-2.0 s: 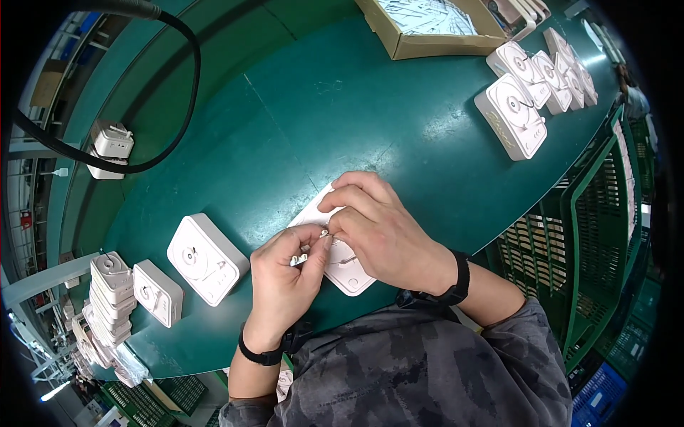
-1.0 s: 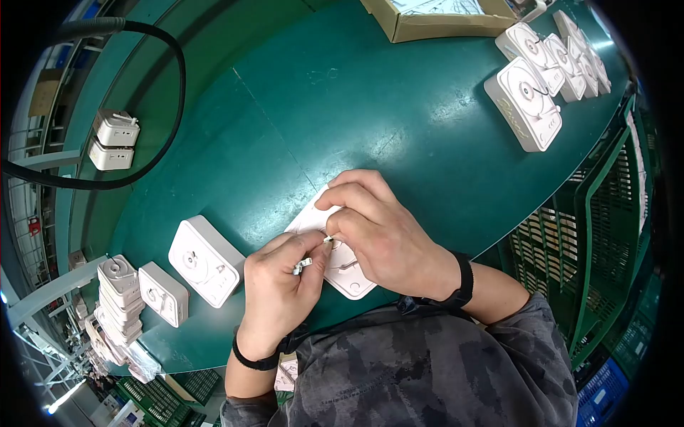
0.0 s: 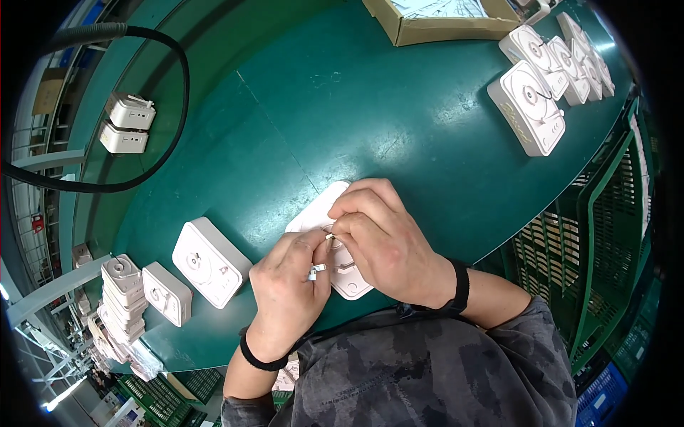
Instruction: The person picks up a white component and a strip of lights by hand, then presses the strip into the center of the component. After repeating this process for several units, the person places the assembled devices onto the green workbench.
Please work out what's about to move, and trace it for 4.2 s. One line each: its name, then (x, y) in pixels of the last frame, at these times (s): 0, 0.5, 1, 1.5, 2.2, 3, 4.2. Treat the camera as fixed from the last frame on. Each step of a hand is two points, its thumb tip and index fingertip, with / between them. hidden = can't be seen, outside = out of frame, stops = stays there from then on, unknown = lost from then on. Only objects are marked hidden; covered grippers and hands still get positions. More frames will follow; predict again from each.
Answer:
white turntable-shaped housing: (333, 239) (334, 236) (426, 180) (478, 140) stops
white turntable-shaped housing: (211, 262) (211, 262) (207, 260) (299, 237) (291, 255) (324, 250) (319, 249)
bunch of white light strips: (316, 271) (333, 274) (212, 305) (300, 270) (280, 310) (295, 281) hidden
left hand: (320, 257)/(323, 238) (325, 259)/(332, 233) (224, 273)/(207, 269) (318, 262)/(303, 240) (306, 288)/(297, 275) (310, 252)/(310, 249) (290, 238)/(292, 231)
right hand: (344, 233)/(343, 229) (349, 236)/(345, 234) (449, 158)/(444, 149) (322, 263)/(314, 256) (318, 274)/(317, 268) (323, 237)/(326, 234) (308, 249)/(312, 243)

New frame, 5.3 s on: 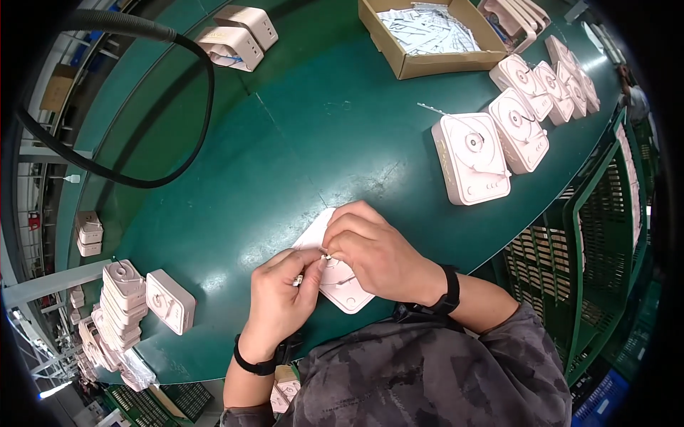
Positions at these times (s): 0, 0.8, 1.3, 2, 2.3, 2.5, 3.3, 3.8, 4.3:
white turntable-shaped housing: (337, 259) (334, 260) (333, 261) (368, 206) (407, 158) stops
white turntable-shaped housing: (248, 26) (248, 26) (248, 26) (248, 26) (248, 26) outside (250, 223) (301, 228) (301, 266)
white turntable-shaped housing: (229, 48) (229, 48) (229, 48) (229, 48) (229, 48) (285, 14) (251, 258) (211, 272) (204, 284)
bunch of white light strips: (299, 280) (320, 289) (320, 289) (289, 279) (301, 284) (288, 282) (251, 286) (269, 298) (287, 309)
left hand: (321, 266)/(320, 260) (326, 269)/(328, 262) (326, 267)/(328, 260) (314, 254)/(300, 236) (325, 268)/(316, 256) (310, 269)/(303, 260) (262, 266)/(266, 251) (195, 309)/(196, 304) (304, 296)/(304, 282)
right hand: (335, 256)/(335, 253) (343, 262)/(336, 255) (341, 257)/(338, 253) (388, 195)/(382, 185) (317, 21)/outside (291, 21)/outside (288, 281)/(265, 227) (328, 297)/(301, 274) (343, 279)/(330, 249)

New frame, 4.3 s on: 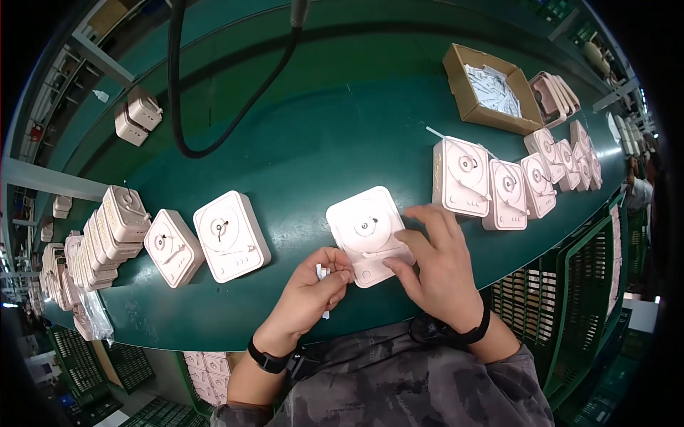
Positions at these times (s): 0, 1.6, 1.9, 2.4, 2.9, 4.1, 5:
bunch of white light strips: (323, 284) (333, 249) (342, 248) (349, 245) (349, 241) (338, 246) (356, 258)
left hand: (346, 273)/(349, 260) (354, 233)/(351, 230) (360, 237)/(355, 231) (369, 240)/(371, 227) (367, 233)/(365, 225) (353, 234)/(354, 226) (356, 236)/(367, 225)
right hand: (393, 262)/(395, 228) (382, 228)/(382, 220) (384, 228)/(386, 226) (377, 233)/(380, 233) (381, 231)/(383, 226) stops

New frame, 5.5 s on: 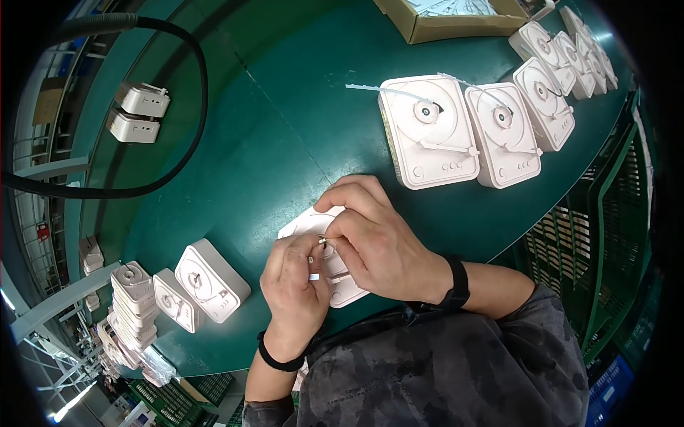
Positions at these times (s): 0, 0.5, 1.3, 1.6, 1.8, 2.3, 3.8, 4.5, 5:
white turntable-shaped housing: (325, 253) (325, 247) (314, 87) (332, 78) stops
white turntable-shaped housing: (142, 99) (142, 99) (142, 99) (142, 99) (144, 69) (161, 87) (314, 242) (323, 246) (326, 253)
white turntable-shaped housing: (133, 127) (133, 127) (133, 127) (133, 127) (141, 104) (157, 137) (214, 286) stops
bunch of white light strips: (314, 276) (320, 273) (218, 269) (204, 279) (218, 279) (226, 262) (312, 296) (326, 286) (304, 263)
left hand: (314, 251)/(317, 242) (321, 249)/(323, 234) (214, 259)/(212, 247) (194, 264)/(196, 253) (208, 261)/(212, 251) (217, 246)/(217, 237) (353, 301)/(343, 274) (328, 287)/(324, 277) (310, 251)/(308, 246)
right hand: (339, 238)/(340, 237) (336, 238)/(335, 236) (309, 162)/(273, 93) (145, 178)/(116, 136) (168, 100)/(164, 58) (194, 130)/(184, 94) (350, 294)/(332, 272) (348, 268)/(342, 261) (339, 232)/(338, 228)

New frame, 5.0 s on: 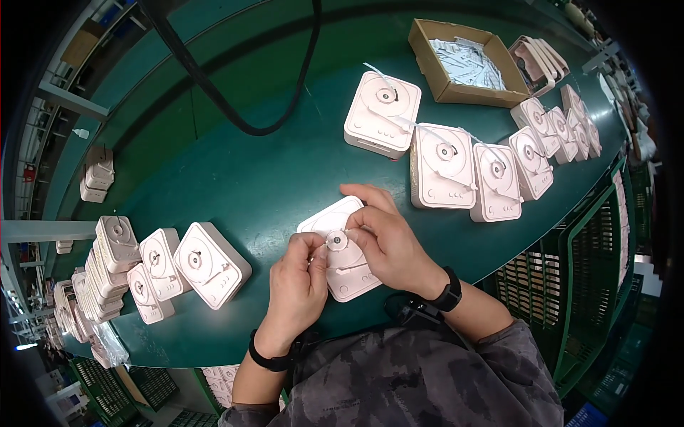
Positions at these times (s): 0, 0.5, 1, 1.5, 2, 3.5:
bunch of white light strips: (313, 257) (305, 260) (318, 260) (315, 260) (320, 260) (325, 272)
left hand: (322, 247)/(321, 242) (324, 247)/(322, 242) (333, 251)/(329, 247) (332, 253)/(328, 251) (336, 256)/(331, 252) (324, 260)/(333, 245)
right hand: (353, 234)/(354, 229) (350, 246)/(350, 240) (347, 248)/(348, 241) (350, 248)/(352, 243) (350, 248)/(352, 243) (351, 252)/(349, 237)

